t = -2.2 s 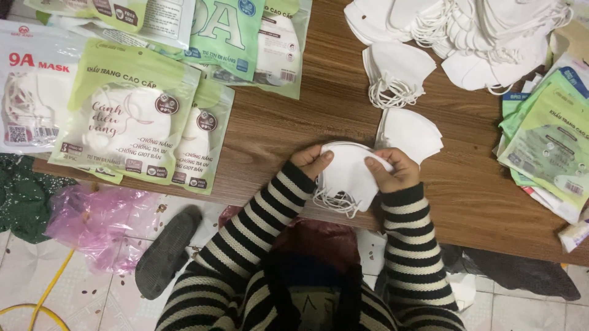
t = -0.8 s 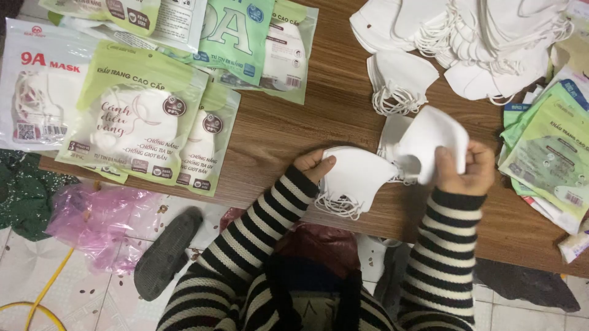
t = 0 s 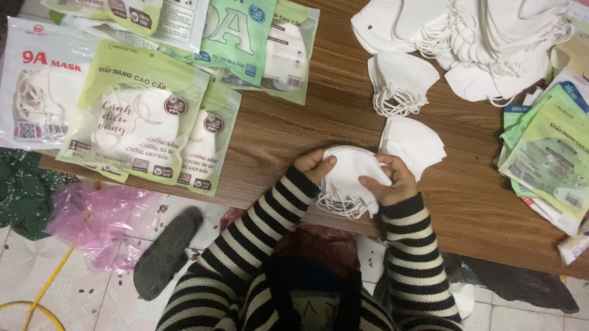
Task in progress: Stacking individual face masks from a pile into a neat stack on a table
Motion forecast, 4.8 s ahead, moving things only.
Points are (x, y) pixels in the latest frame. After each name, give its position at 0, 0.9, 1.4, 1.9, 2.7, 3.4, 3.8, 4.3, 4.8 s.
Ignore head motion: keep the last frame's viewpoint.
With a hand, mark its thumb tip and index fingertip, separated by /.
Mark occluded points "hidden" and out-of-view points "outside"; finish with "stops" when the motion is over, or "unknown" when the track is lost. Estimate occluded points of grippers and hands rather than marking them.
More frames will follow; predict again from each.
white face mask: (413, 144) (412, 146) (410, 146) (379, 177) (359, 177) hidden hidden hidden hidden
white face mask: hidden hidden hidden (411, 139) (405, 144) (416, 144) (375, 179) (352, 180) (353, 180)
left hand: (337, 155)/(345, 157) (342, 155)/(345, 155) (340, 157)/(345, 151) (337, 152)/(342, 148) (341, 158)/(345, 154) (332, 158)/(333, 136) (337, 158)/(342, 152) (332, 162)/(334, 163) (331, 162)/(332, 163)
right hand: (358, 180)/(374, 159) (414, 152)/(441, 134) (434, 146)/(439, 149) (405, 168)/(411, 164) (412, 143)/(423, 139) (436, 145)/(445, 144) (392, 171)/(401, 160) (389, 168)/(393, 165) (422, 160)/(428, 158)

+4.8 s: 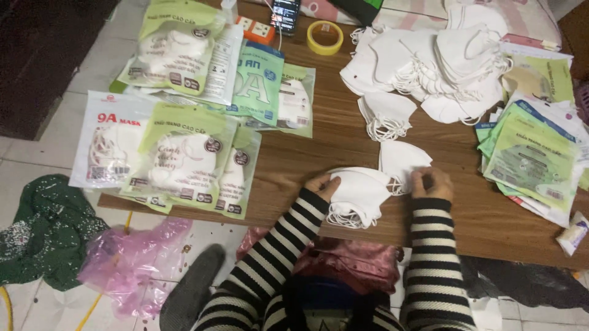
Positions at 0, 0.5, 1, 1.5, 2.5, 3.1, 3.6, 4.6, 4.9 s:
stack of white face masks: (357, 194) (371, 200) (361, 199) (353, 172) (358, 180) (356, 168) (356, 166) (358, 167) (346, 165)
white face mask: (402, 162) (406, 162) (406, 163) (389, 184) (359, 179) hidden hidden hidden hidden
white face mask: hidden hidden hidden (415, 149) (405, 155) (439, 150) (362, 166) (362, 165) hidden
white face mask: hidden hidden hidden hidden hidden (417, 131) (417, 131) (428, 137) (384, 149)
left hand: (339, 179)/(339, 180) (351, 186)/(352, 193) (341, 184)/(342, 189) (346, 160)/(351, 155) (335, 163)/(342, 164) (335, 153)/(343, 156) (344, 152)/(346, 149) stops
right hand: (416, 171)/(420, 169) (408, 167)/(428, 151) (428, 164)/(434, 165) (411, 174)/(416, 170) (407, 158)/(431, 139) (458, 151)/(462, 155) (377, 157)/(383, 156) (445, 156)/(451, 156) (396, 163)/(403, 157)

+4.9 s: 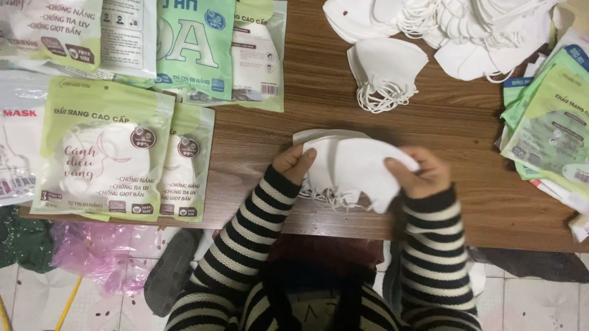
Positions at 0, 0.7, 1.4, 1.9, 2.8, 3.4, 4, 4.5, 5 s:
stack of white face masks: (322, 165) (340, 162) (342, 165) (340, 163) (335, 165) (339, 165) (341, 165) (330, 168) (327, 169)
white face mask: (366, 171) (338, 165) hidden hidden hidden hidden hidden hidden hidden
white face mask: (388, 64) (379, 64) (381, 80) (382, 81) (336, 164) (339, 167) hidden hidden hidden
white face mask: hidden hidden hidden hidden (390, 81) (384, 80) (386, 81) (361, 150) (335, 171)
right hand: (386, 161)/(394, 153) (392, 67)/(403, 47) (402, 70)/(410, 63) (413, 67)/(414, 64) (356, 138)/(358, 135) (384, 96)/(414, 68) (398, 92)/(406, 87) (375, 144)/(382, 141) (342, 159)/(352, 142)

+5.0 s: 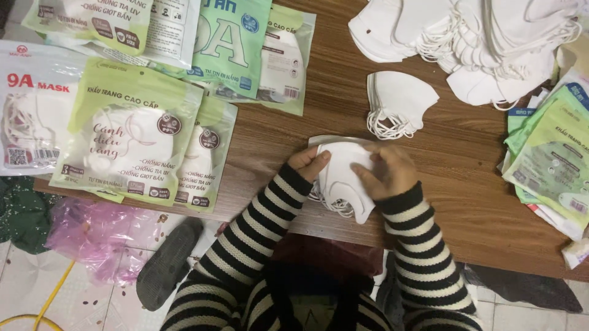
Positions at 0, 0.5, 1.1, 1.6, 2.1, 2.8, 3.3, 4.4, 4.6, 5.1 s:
stack of white face masks: (341, 175) (341, 174) (344, 176) (347, 174) (354, 173) (352, 172) (348, 172) (355, 172) stops
white face mask: (403, 97) (403, 97) (403, 97) (403, 97) (393, 93) (379, 85) (355, 170) (358, 169) hidden hidden
white face mask: hidden hidden hidden hidden hidden hidden (386, 84) (376, 84) stops
right hand: (355, 167)/(367, 152) (347, 165)/(355, 149) (354, 163)/(361, 153) (347, 152)/(350, 138) (397, 101)/(415, 77) (402, 72)/(409, 72) (369, 148)/(374, 145) (382, 92)/(402, 77) (377, 95)/(397, 77) (380, 92)/(394, 70)

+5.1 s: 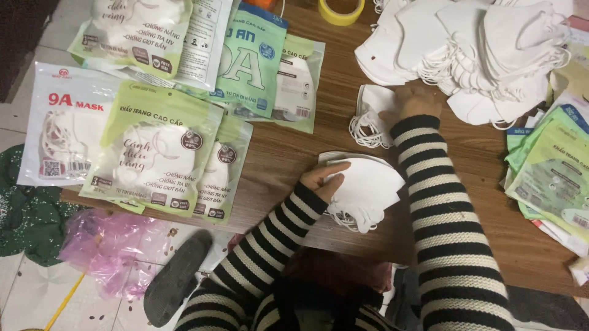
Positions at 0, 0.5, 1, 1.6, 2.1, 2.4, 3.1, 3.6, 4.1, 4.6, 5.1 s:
stack of white face masks: (363, 188) (362, 188) (361, 188) (362, 188) (353, 183) (354, 185) (352, 184) (346, 192) (338, 182) (314, 173) (325, 176)
white face mask: (377, 106) (390, 121) (363, 186) hidden hidden hidden hidden hidden hidden hidden hidden
white face mask: hidden hidden (392, 108) (383, 110) (383, 111) (382, 111) (392, 115) (344, 185) hidden hidden hidden
bunch of white face masks: hidden hidden hidden hidden hidden hidden hidden hidden (365, 202) (404, 180) (403, 107)
left hand: (344, 175)/(347, 163) (347, 172)/(347, 166) (346, 168)/(344, 180) (334, 166)/(336, 159) (307, 159)/(313, 157) (308, 161)/(315, 160) (318, 155)/(325, 152) (324, 169)/(331, 160) (286, 159)/(291, 154) (281, 156)/(286, 153) (300, 158)/(301, 155)
right hand: (383, 114)/(396, 94) (402, 104)/(415, 99) (374, 148)/(377, 145) (386, 119)/(408, 103) (384, 120)/(408, 106) (384, 122)/(405, 110) (395, 113)/(416, 99) (347, 190)/(355, 167) (364, 180)/(383, 154) (393, 167)/(404, 149) (390, 105)/(409, 96)

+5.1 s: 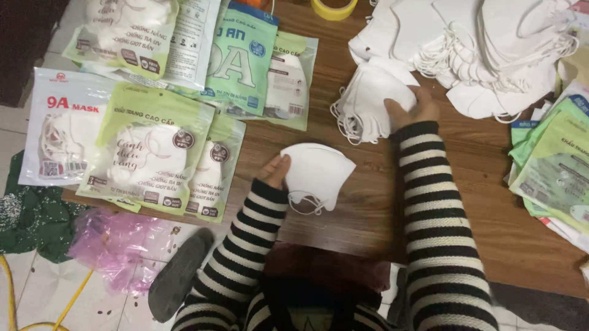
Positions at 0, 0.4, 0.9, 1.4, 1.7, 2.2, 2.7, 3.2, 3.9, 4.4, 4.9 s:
stack of white face masks: (318, 173) (342, 184) (337, 181) (333, 183) (339, 184) (339, 184) (337, 185) (333, 186) (340, 186) (333, 191) (335, 187)
bunch of white face masks: (375, 99) (362, 111) stops
white face mask: hidden (383, 98) (393, 109) (337, 186) (341, 185) hidden hidden hidden hidden hidden hidden
white face mask: hidden hidden hidden (379, 105) (379, 105) (377, 103) (371, 134) (340, 186) (343, 188) hidden hidden
white face mask: hidden hidden hidden hidden hidden hidden hidden (380, 105) (375, 104) (359, 168) (337, 186)
left hand: (291, 155)/(294, 152) (324, 164)/(331, 159) (319, 162)/(326, 159) (315, 160)/(325, 161) (321, 164)/(328, 164) (321, 167)/(328, 164) (321, 164)/(328, 161) (313, 159)/(323, 163) (325, 167)/(330, 164) stops
right hand: (385, 101)/(404, 91) (392, 105)/(409, 93) (420, 101)/(426, 104) (349, 168)/(353, 165) (373, 127)/(379, 123) (378, 120)/(400, 105) (383, 135)/(396, 129) (341, 181)/(351, 164) (381, 121)/(404, 94) (370, 156)/(379, 146) (350, 176)/(355, 169)

